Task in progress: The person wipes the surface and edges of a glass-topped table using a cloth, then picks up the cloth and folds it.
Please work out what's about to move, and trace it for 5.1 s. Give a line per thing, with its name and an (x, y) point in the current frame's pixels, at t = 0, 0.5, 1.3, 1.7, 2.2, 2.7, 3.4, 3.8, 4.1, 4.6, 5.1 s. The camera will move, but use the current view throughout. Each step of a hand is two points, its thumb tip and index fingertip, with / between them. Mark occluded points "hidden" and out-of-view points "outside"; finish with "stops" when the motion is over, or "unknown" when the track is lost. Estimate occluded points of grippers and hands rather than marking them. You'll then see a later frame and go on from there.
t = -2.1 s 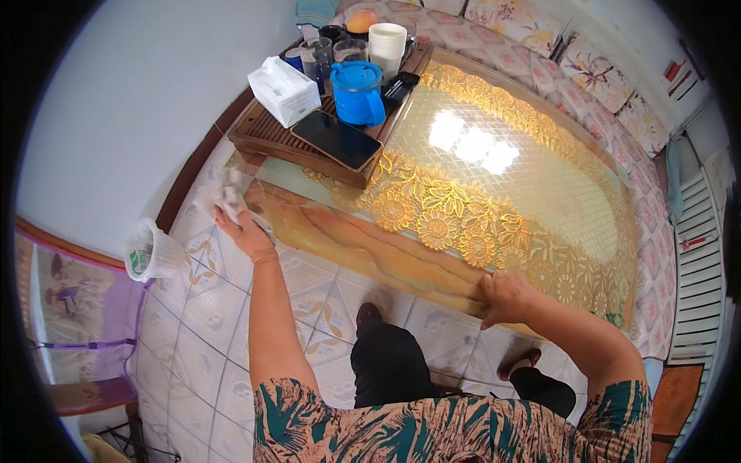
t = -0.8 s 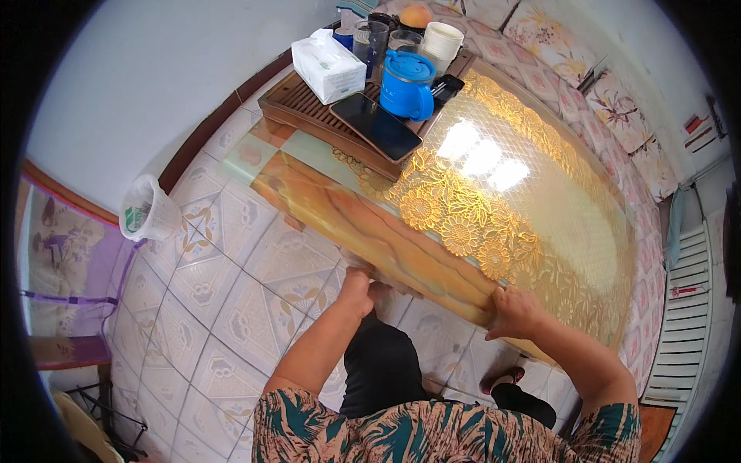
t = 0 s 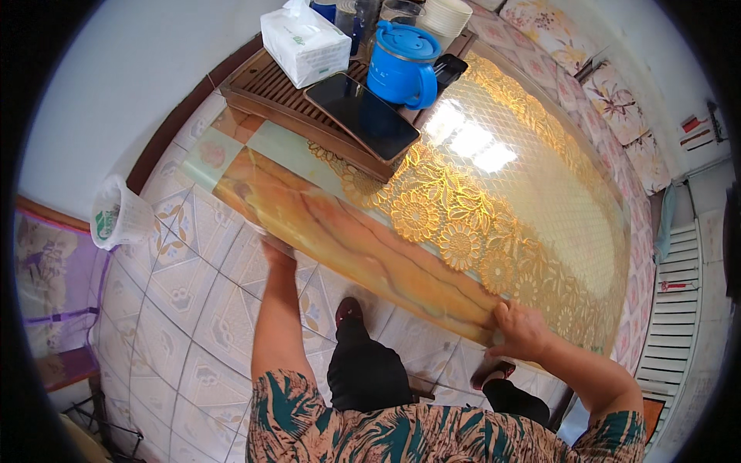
pale beige cleaning cloth: (273, 238) (360, 274) (282, 183) (471, 286) (516, 312) (501, 302) (516, 314) (519, 319) (516, 318) (504, 307) (515, 317)
left hand: (269, 220)/(276, 206) (347, 269)/(356, 265) (285, 228)/(284, 194) (469, 318)/(475, 296) (490, 309)/(499, 284) (463, 301)/(459, 286) (470, 343)/(493, 310) (470, 339)/(497, 315) (474, 327)/(498, 305) (457, 317)/(483, 295) (459, 324)/(482, 296)
right hand: (489, 354)/(504, 317) (483, 345)/(496, 305) (486, 416)/(495, 409) (481, 402)/(488, 393) (512, 371)/(523, 359) (504, 326)/(501, 324) (523, 330)/(521, 334) (538, 322)/(536, 319) (536, 309)/(536, 297) (505, 324)/(513, 311) (518, 338)/(551, 322)

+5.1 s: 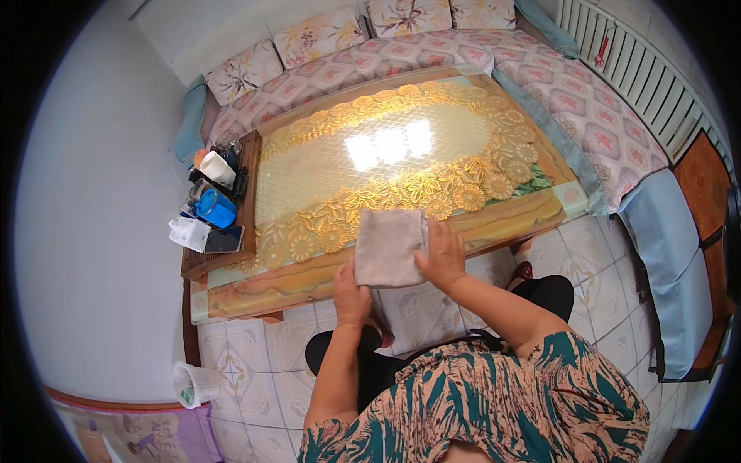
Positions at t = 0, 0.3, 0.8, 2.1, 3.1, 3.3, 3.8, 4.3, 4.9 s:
pale beige cleaning cloth: (390, 247) (398, 242) (453, 224) (424, 302) (416, 318) (425, 321) (433, 330) (440, 331) (425, 315)
left hand: (358, 285)/(351, 258) (370, 275)/(354, 254) (371, 264)/(359, 247) (418, 301)/(420, 289) (406, 310)/(407, 295) (417, 313)/(419, 299) (428, 316)/(429, 309) (440, 322)/(443, 309) (399, 296)/(413, 281)
right hand: (413, 256)/(427, 220) (391, 282)/(383, 254) (468, 245)/(454, 230) (459, 266)/(450, 270) (512, 263)/(515, 267) (460, 283)/(455, 288) (427, 288)/(414, 295) (464, 242)/(467, 244) (436, 283)/(430, 281)

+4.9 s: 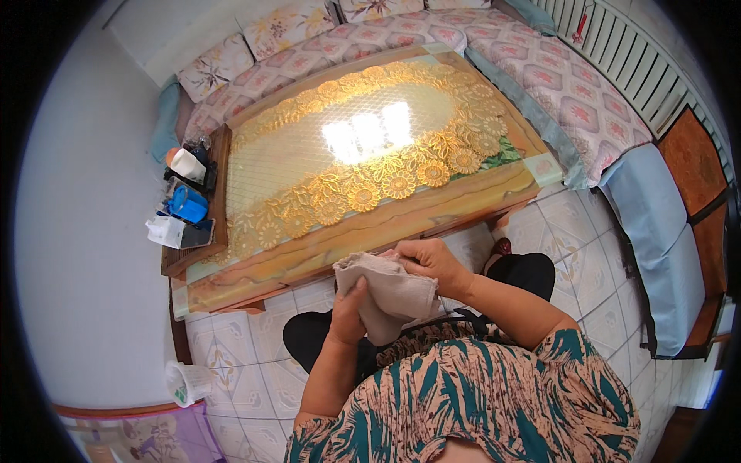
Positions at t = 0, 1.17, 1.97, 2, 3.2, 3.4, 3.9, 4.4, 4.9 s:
pale beige cleaning cloth: (387, 295) (391, 328) (383, 310) (383, 310) (376, 302) (368, 298) (373, 306) stops
left hand: (358, 276)/(374, 261) (387, 288)/(401, 289) (359, 268)/(367, 285) (358, 268)/(366, 285) (348, 271)/(354, 282) (336, 269)/(344, 282) (347, 271)/(353, 283) (340, 266)/(348, 284) (346, 268)/(351, 283)
right hand: (395, 261)/(390, 259) (396, 292)/(400, 281) (381, 311)/(397, 293) (381, 309)/(398, 291) (383, 285)/(381, 274) (389, 281)/(382, 274) (383, 294)/(390, 290) (383, 296)/(393, 293) (392, 301)/(395, 299)

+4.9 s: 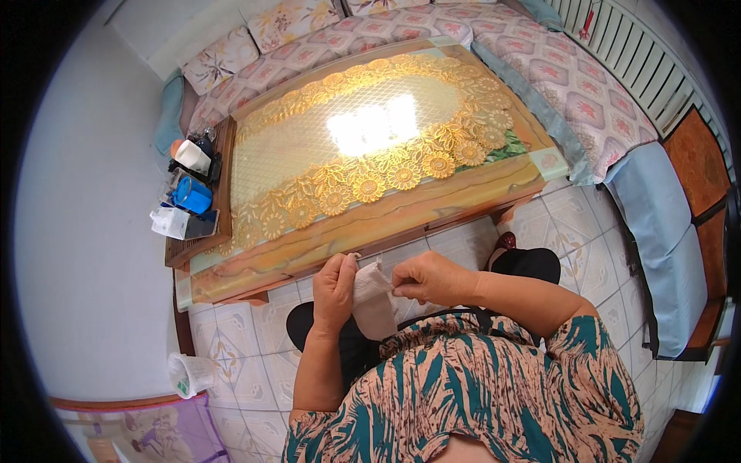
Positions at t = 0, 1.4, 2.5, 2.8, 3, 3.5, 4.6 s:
pale beige cleaning cloth: (374, 301) (387, 307) (427, 247) (417, 249) (419, 248) (436, 239) (480, 168)
left hand: (351, 258)/(355, 274) (356, 257)/(373, 261) (316, 357)/(318, 354) (339, 373)/(341, 372) (252, 375)/(253, 374) (294, 331)/(297, 327) (321, 219)/(305, 208)
right hand: (396, 292)/(399, 290) (378, 263)/(362, 260) (438, 247)/(433, 234) (429, 246)/(424, 233) (432, 247)/(427, 234) (449, 237)/(442, 227) (466, 193)/(464, 176)

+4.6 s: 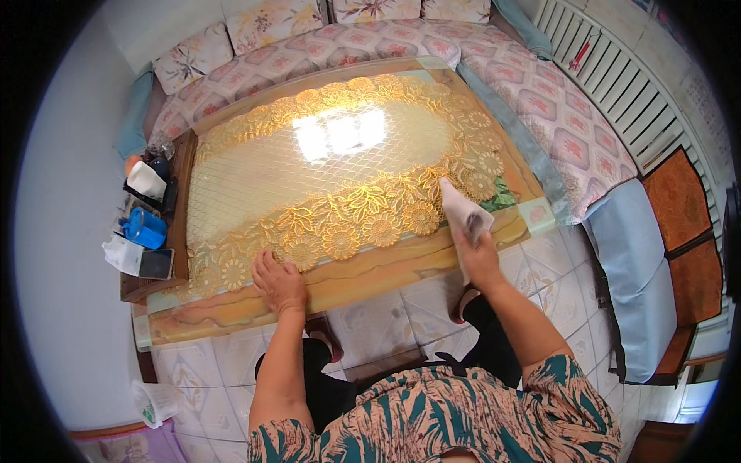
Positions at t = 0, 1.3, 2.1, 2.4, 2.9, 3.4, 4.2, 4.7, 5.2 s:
pale beige cleaning cloth: (465, 220) (489, 221) (492, 184) (528, 215) (371, 266) (522, 202) (455, 201) (370, 245) (338, 263)
right hand: (448, 248)/(447, 226) (462, 226)/(470, 199) (470, 182)/(477, 159) (506, 210)/(517, 189) (350, 295)/(340, 260) (497, 191)/(515, 180) (428, 206)/(434, 180) (333, 259)/(340, 226) (424, 225)/(441, 200)

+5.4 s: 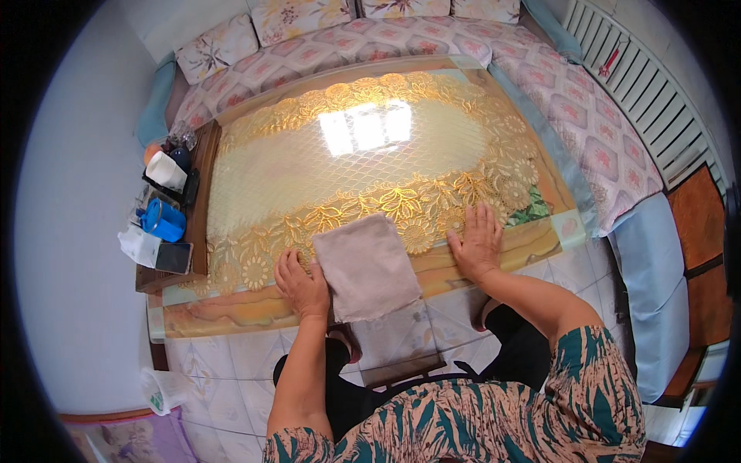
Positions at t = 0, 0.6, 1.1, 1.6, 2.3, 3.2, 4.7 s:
pale beige cleaning cloth: (366, 267) (362, 269) (339, 268) (234, 277) (295, 292) (165, 326) (341, 214)
left hand: (313, 265)/(294, 251) (370, 271)/(355, 239) (376, 267)/(357, 236) (252, 260)/(230, 246) (336, 290)/(313, 261) (170, 307)/(156, 303) (378, 204)/(356, 181)
right hand: (452, 232)/(471, 207) (449, 234)/(471, 208) (452, 234)/(472, 207) (456, 234)/(476, 206) (467, 227)/(481, 204) (487, 227)/(496, 203) (453, 235)/(473, 208)

